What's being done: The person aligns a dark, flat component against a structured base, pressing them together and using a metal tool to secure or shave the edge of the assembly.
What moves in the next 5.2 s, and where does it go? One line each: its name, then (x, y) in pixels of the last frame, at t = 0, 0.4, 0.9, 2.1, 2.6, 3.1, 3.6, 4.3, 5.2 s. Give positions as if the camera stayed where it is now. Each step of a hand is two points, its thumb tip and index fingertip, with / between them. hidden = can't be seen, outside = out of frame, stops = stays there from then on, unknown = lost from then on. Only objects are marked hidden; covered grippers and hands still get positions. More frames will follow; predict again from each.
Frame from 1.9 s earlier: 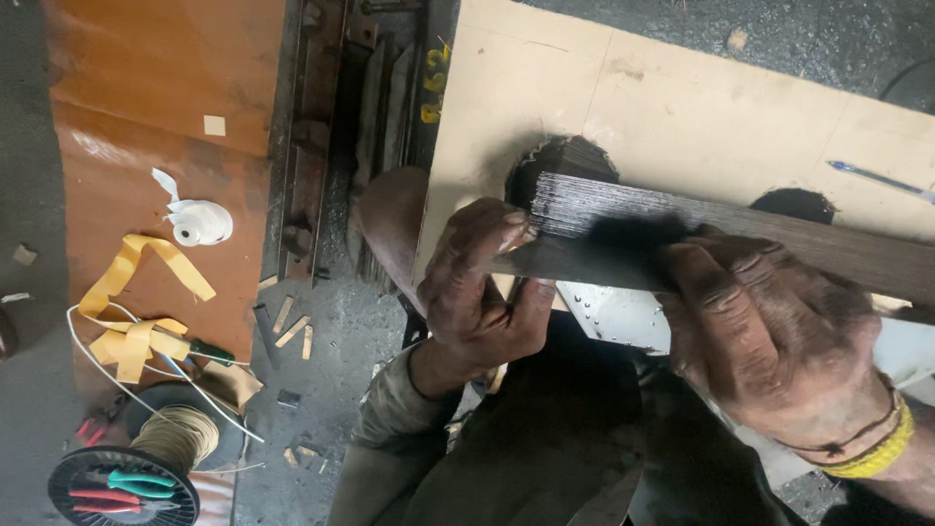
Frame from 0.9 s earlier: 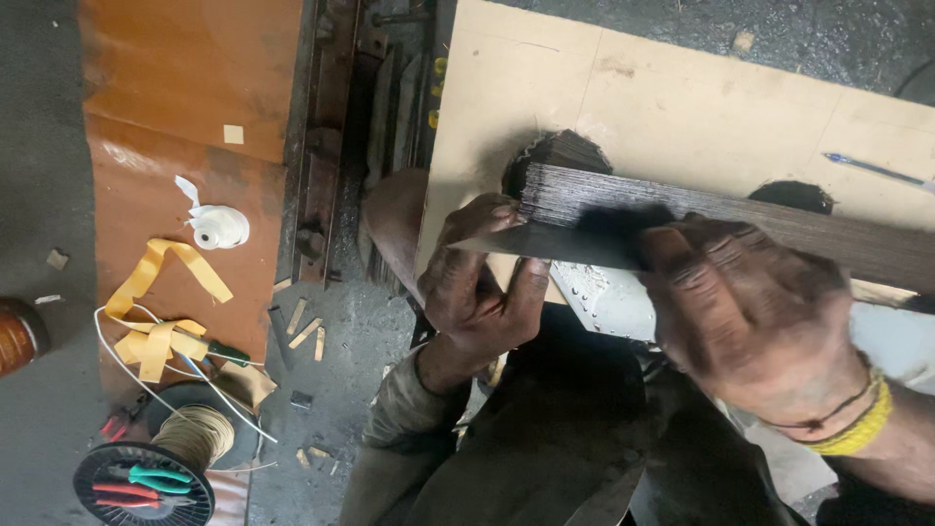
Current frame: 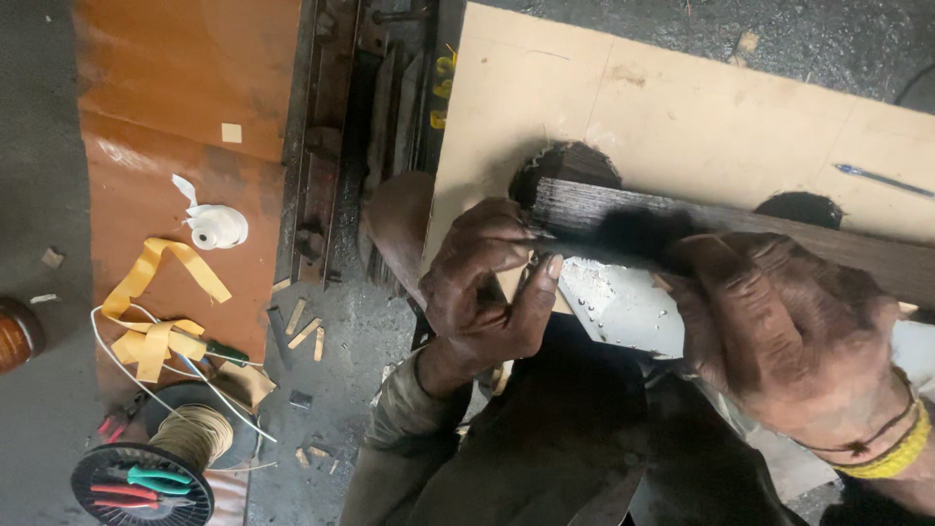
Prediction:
thin grey steel lamination strip: (628, 256) (620, 272) (619, 260) (769, 288) (763, 284) (745, 293) (725, 281) (763, 290) (767, 281)
left hand: (552, 262)/(516, 251) (554, 267)/(508, 247) (555, 261)/(517, 242) (406, 270)/(425, 238) (475, 266)/(449, 244) (482, 265)/(454, 241) (478, 240)/(449, 223) (485, 250)/(463, 235) (551, 240)/(485, 201)
right hand: (686, 290)/(701, 246) (677, 294)/(671, 254) (672, 278)/(666, 249) (829, 317)/(887, 303) (830, 313)/(875, 291) (759, 335)/(872, 294) (739, 322)/(829, 290) (839, 337)/(891, 306) (847, 333)/(885, 304)

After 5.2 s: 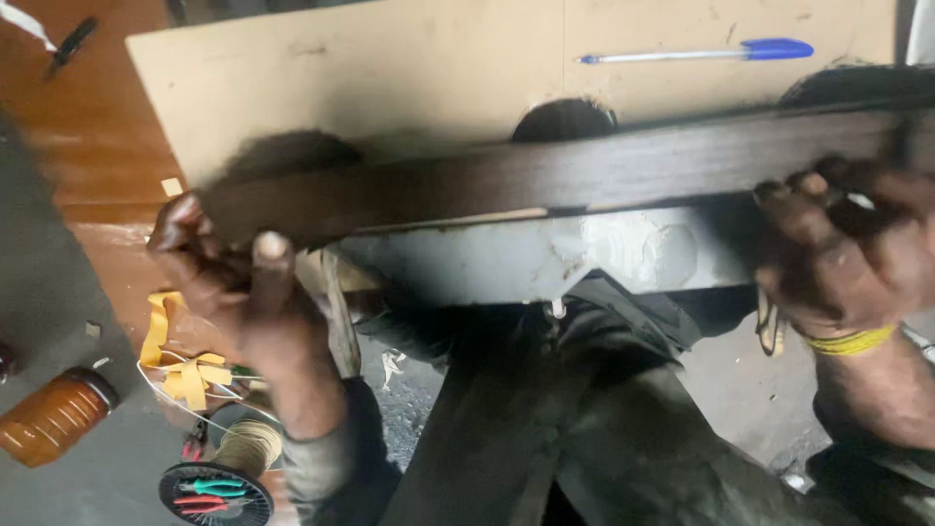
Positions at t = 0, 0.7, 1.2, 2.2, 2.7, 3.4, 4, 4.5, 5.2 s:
thin grey steel lamination strip: (562, 248) (562, 248) (562, 239) (600, 277) (567, 278) (527, 270) (746, 223) (799, 230) (818, 220)
left hand: (277, 238)/(194, 222) (382, 224)/(348, 221) (537, 287)/(528, 207) (532, 297)/(534, 254) (607, 288)/(607, 271) (606, 291)/(595, 274) (700, 240)/(712, 203) (767, 242)/(759, 214) (805, 217)/(819, 189)
right hand: (754, 234)/(779, 189) (678, 274)/(702, 229) (594, 292)/(601, 221) (816, 303)/(840, 289) (803, 200)/(872, 198) (818, 213)/(851, 212) (824, 217)/(842, 219) (843, 233)/(857, 225) (830, 228)/(879, 213)

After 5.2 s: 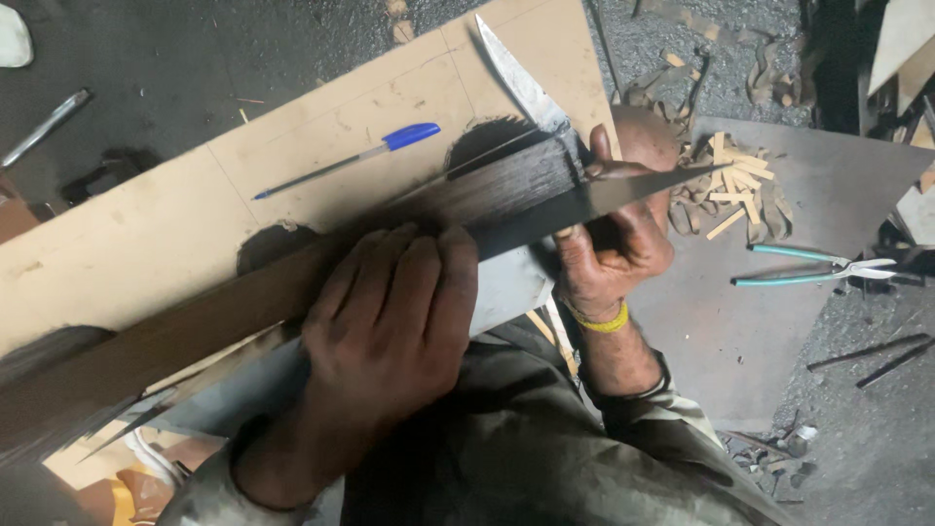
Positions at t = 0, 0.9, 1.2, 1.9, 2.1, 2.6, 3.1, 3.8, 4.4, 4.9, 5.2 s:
thin grey steel lamination strip: (475, 243) (263, 314) (265, 315) (342, 296) (337, 293) (343, 304) hidden hidden hidden hidden hidden
thin grey steel lamination strip: (494, 289) (494, 289) (494, 289) (494, 289) (494, 289) (494, 289) (494, 289) (315, 345) (328, 331) (297, 394) (244, 432)
left hand: (452, 249)/(452, 224) (220, 326)/(198, 319) (231, 313)/(220, 323) (243, 317)/(248, 327) (240, 350)/(232, 339) (230, 370)/(228, 369) (241, 359)/(230, 366) (362, 383)/(314, 368) (373, 367)/(330, 312) (198, 448)/(169, 447) (182, 481)/(114, 498)

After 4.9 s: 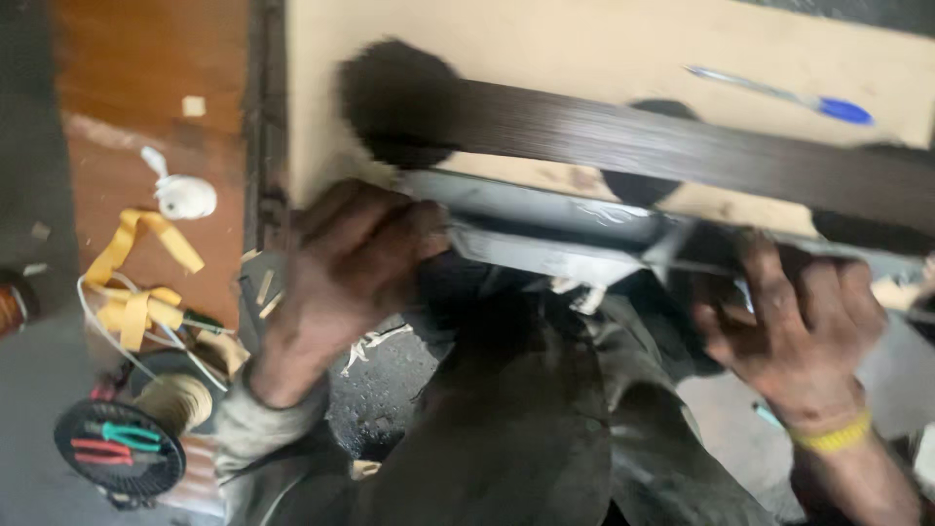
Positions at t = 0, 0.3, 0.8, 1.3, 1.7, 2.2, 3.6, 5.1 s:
thin grey steel lamination strip: (643, 251) (531, 252) (498, 201) (573, 219) (529, 199) (447, 138) (454, 148) (604, 180)
left hand: (435, 236)/(436, 216) (426, 255)/(384, 225) (423, 183)/(317, 136) (418, 154)/(318, 118) (413, 156)/(329, 111) (429, 171)/(364, 105) (431, 182)/(381, 135) (294, 138)/(306, 165)
right hand: (701, 304)/(746, 248) (629, 271)/(618, 245) (568, 225)/(565, 194) (560, 255)/(559, 249) (602, 233)/(606, 197) (566, 200)/(558, 147) (577, 201)/(563, 153) (745, 221)/(782, 202)

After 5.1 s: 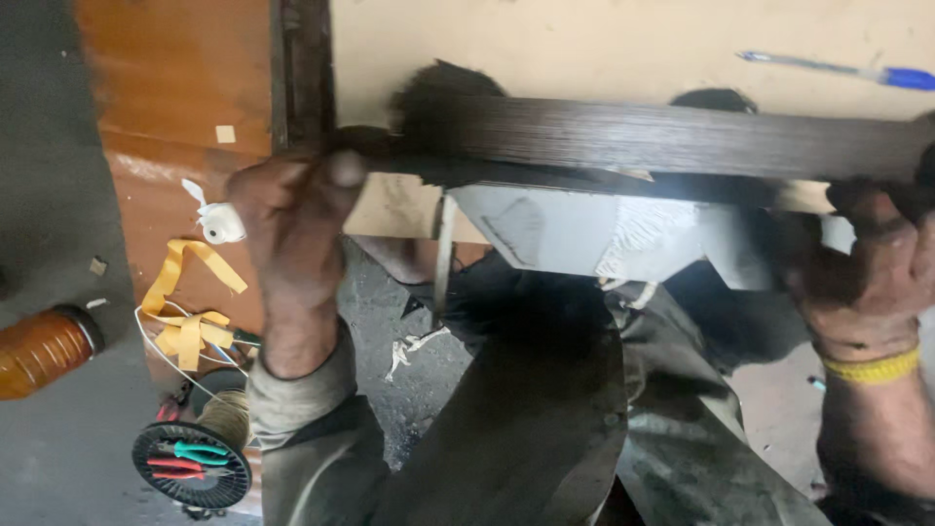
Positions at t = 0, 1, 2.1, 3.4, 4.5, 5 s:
thin grey steel lamination strip: (643, 186) (654, 195) (681, 192) (662, 188) hidden hidden
thin grey steel lamination strip: (675, 234) (675, 234) (675, 234) (675, 234) (642, 221) (641, 224)
left hand: (342, 164)/(353, 188) (356, 178)/(344, 165) (360, 177)/(327, 150) (421, 169)/(359, 139) (622, 269)/(646, 193) (573, 268)/(585, 230)
right hand: (791, 213)/(830, 192) (709, 233)/(781, 183) (789, 233)/(852, 193) (821, 235)/(828, 225) (679, 279)/(697, 219) (740, 315)/(778, 257)

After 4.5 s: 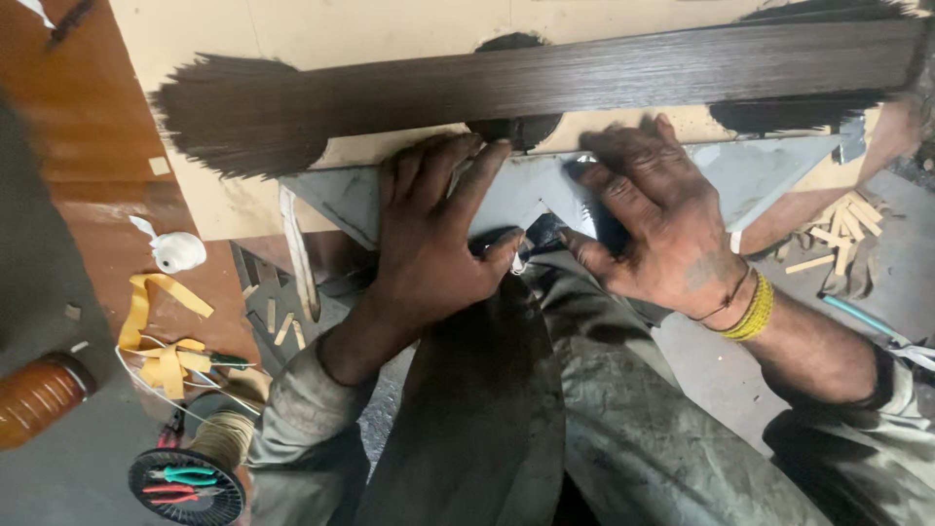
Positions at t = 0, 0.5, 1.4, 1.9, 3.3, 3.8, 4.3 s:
thin grey steel lamination strip: (538, 183) (535, 184) (488, 201) (472, 210) (547, 141) (531, 130) (485, 130)
left hand: (515, 236)/(505, 154) (459, 244)/(446, 204) (638, 272)/(643, 242) (638, 270)/(644, 238) (801, 114)/(814, 80) (418, 139)/(392, 147) (446, 107)/(432, 99)
right hand: (576, 236)/(579, 170) (628, 264)/(650, 196) (794, 122)/(854, 114) (808, 126)/(843, 124) (820, 153)/(864, 131) (876, 116)/(880, 87) unknown

